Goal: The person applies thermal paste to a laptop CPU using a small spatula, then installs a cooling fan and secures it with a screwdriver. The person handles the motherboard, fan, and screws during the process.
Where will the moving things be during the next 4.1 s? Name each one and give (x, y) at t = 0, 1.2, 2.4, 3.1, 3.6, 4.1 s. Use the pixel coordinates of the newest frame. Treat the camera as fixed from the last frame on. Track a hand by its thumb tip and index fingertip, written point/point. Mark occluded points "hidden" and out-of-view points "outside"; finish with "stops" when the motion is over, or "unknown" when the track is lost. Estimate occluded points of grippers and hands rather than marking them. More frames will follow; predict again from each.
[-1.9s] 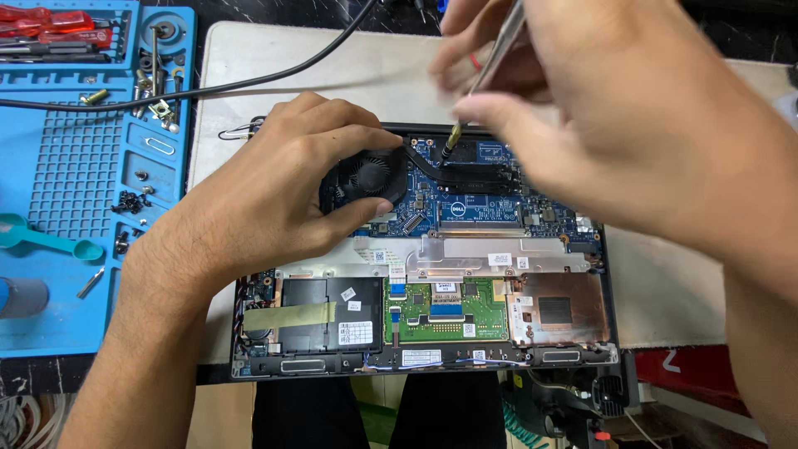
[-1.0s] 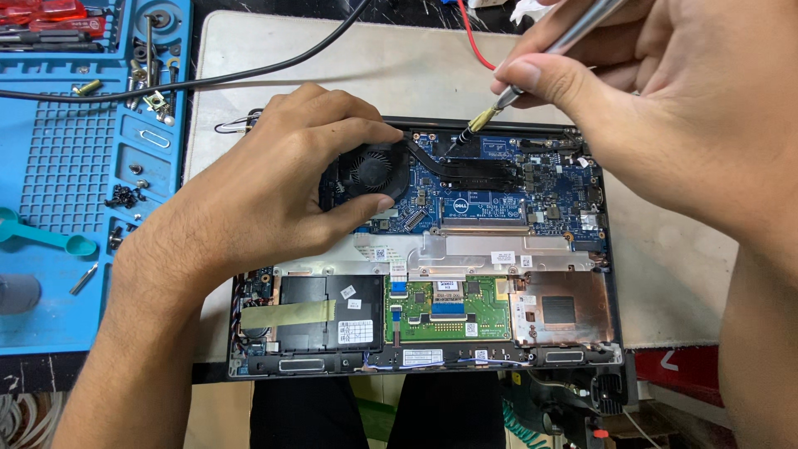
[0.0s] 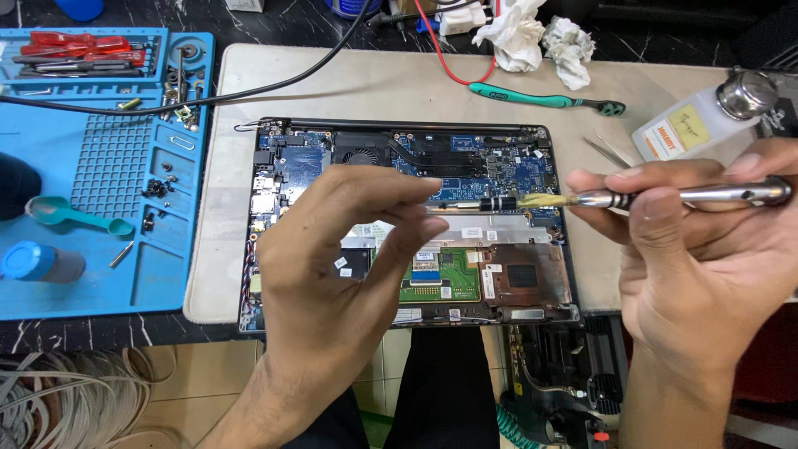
silver precision screwdriver with yellow tape: (617, 200) (610, 192) (543, 86) (548, 91) (553, 94) (565, 107)
left hand: (439, 215)/(432, 188) (438, 244)/(434, 190) (442, 180)/(453, 170) stops
right hand: (657, 186)/(731, 180) (652, 171)/(717, 153) (552, 59)/(540, 77) (559, 66)/(547, 80) (566, 69)/(553, 87) (571, 81)/(548, 99)

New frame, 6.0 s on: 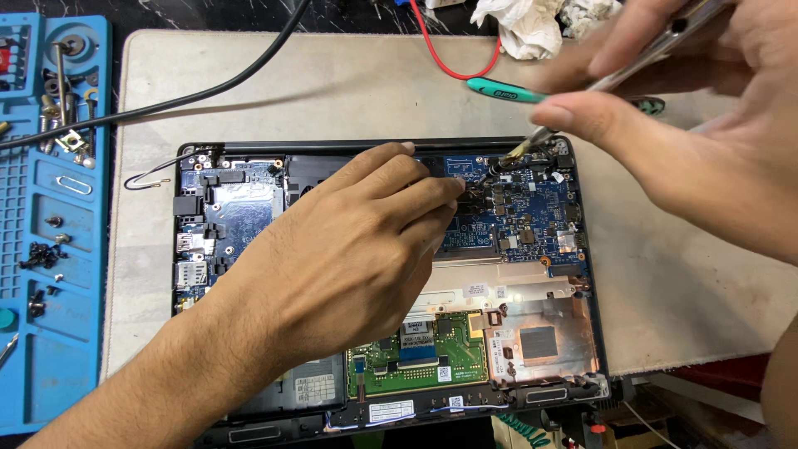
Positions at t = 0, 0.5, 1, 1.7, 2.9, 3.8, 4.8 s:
silver precision screwdriver with yellow tape: hidden hidden hidden (585, 96) (563, 99) (582, 105) (702, 261)
black laptop cooling fan with heatsink: (312, 190) (317, 185) (312, 187) (319, 187) (325, 190) (322, 188) (330, 195)
left hand: (438, 234)/(448, 210) (439, 237)/(448, 217) (438, 234)/(433, 238) (437, 244)/(434, 235) (438, 266)/(472, 205) (443, 254)/(465, 214) (317, 180)/(384, 125)

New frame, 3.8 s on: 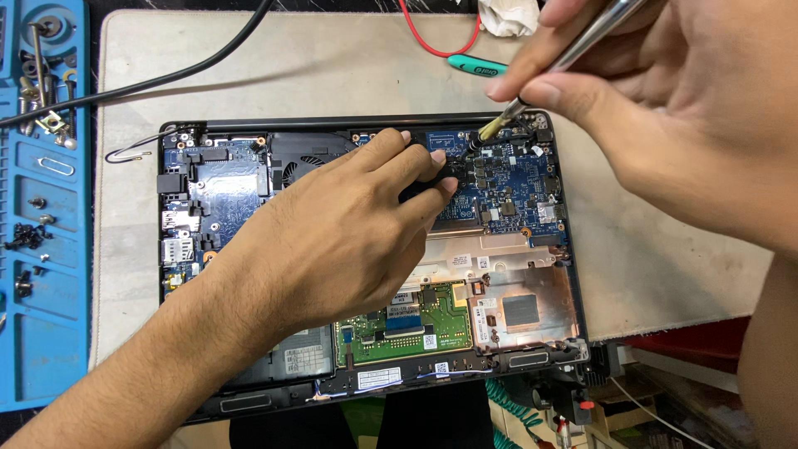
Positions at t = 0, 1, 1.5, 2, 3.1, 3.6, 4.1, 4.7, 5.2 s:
silver precision screwdriver with yellow tape: (549, 71) (669, 224) (634, 240) hidden hidden hidden hidden hidden hidden
black laptop cooling fan with heatsink: (305, 167) (312, 172) (312, 172) (312, 172) (321, 181) stops
left hand: (423, 225)/(443, 186) (295, 147)/(358, 92) (184, 153)/(241, 83) (196, 153)/(238, 92) (234, 167)/(250, 139) (248, 150)/(250, 150) (222, 144)/(245, 135) (240, 150)/(248, 148) (247, 149)/(251, 149)
right hand: (509, 75)/(536, 31) (673, 222)/(696, 215) (636, 250)/(642, 241) (420, 200)/(424, 172) (317, 225)/(297, 135) (332, 227)/(313, 139) stops

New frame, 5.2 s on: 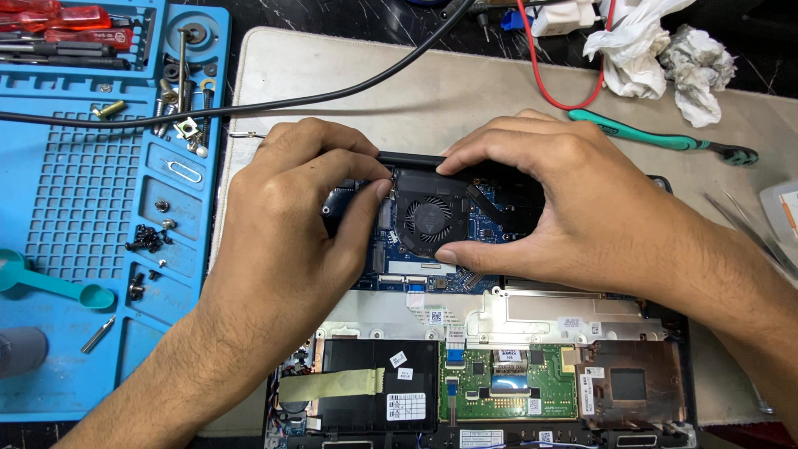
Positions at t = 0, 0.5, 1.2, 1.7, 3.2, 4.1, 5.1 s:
black laptop cooling fan with heatsink: (431, 218) (432, 219) (430, 216) (427, 211) (437, 206) (450, 213) (446, 210)
left hand: (380, 180)/(386, 181) (378, 176)/(381, 179) (456, 262)/(455, 157) (460, 252)/(461, 158) (458, 256)/(482, 140) (468, 252)/(477, 104) (362, 178)/(392, 158)
right hand: (441, 261)/(439, 177) (435, 268)/(431, 175) (580, 249)/(567, 197) (572, 241)/(571, 205) (592, 235)/(597, 198) (460, 286)/(462, 160) (476, 248)/(458, 186)

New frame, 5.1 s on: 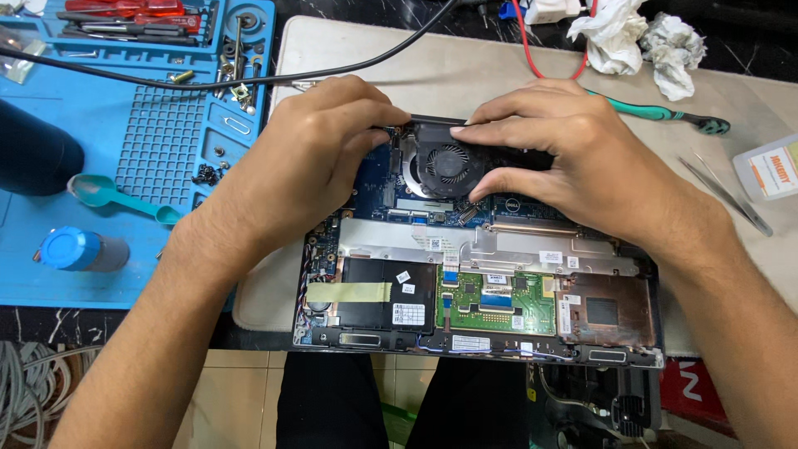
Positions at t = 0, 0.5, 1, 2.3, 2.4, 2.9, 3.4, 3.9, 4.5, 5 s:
left hand: (379, 129)/(403, 116) (354, 144)/(400, 126) (353, 149)/(399, 137) (380, 188)/(404, 71) (412, 202)/(398, 65) (449, 212)/(414, 157) (473, 196)/(430, 170) (477, 194)/(430, 172) (451, 188)/(430, 173) (450, 181)/(426, 174)
right hand: (472, 195)/(458, 142) (472, 195)/(455, 145) (470, 192)/(454, 142) (467, 199)/(456, 140) (467, 198)/(457, 142) (467, 194)/(457, 138) (472, 187)/(455, 135) (477, 186)/(454, 138) (478, 192)/(451, 142) (427, 137)/(423, 134)

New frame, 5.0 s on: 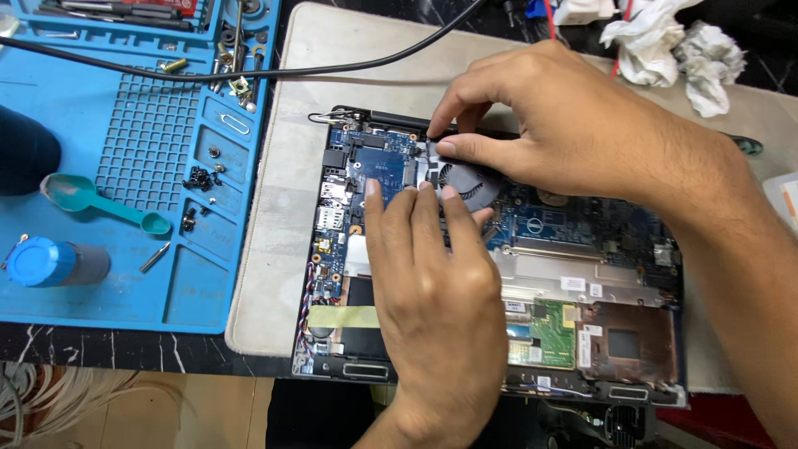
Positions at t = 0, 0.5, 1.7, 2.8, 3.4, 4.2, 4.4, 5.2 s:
black laptop cooling fan with heatsink: (466, 178) (463, 180) (465, 183) (466, 166) (465, 185) (475, 182) (484, 185) (496, 201)
left hand: (470, 198)/(444, 190) (475, 199)/(443, 193) (479, 200)/(445, 189) (470, 209)/(447, 186) (490, 210)/(430, 169) (493, 210)/(442, 181) (506, 213)/(448, 185) (422, 170)/(434, 161)
right hand: (444, 147)/(440, 142) (428, 147)/(435, 148) (421, 165)/(420, 148) (430, 154)/(430, 153) (448, 162)/(441, 146) (496, 229)/(456, 154) (511, 228)/(463, 156) (524, 254)/(471, 178)

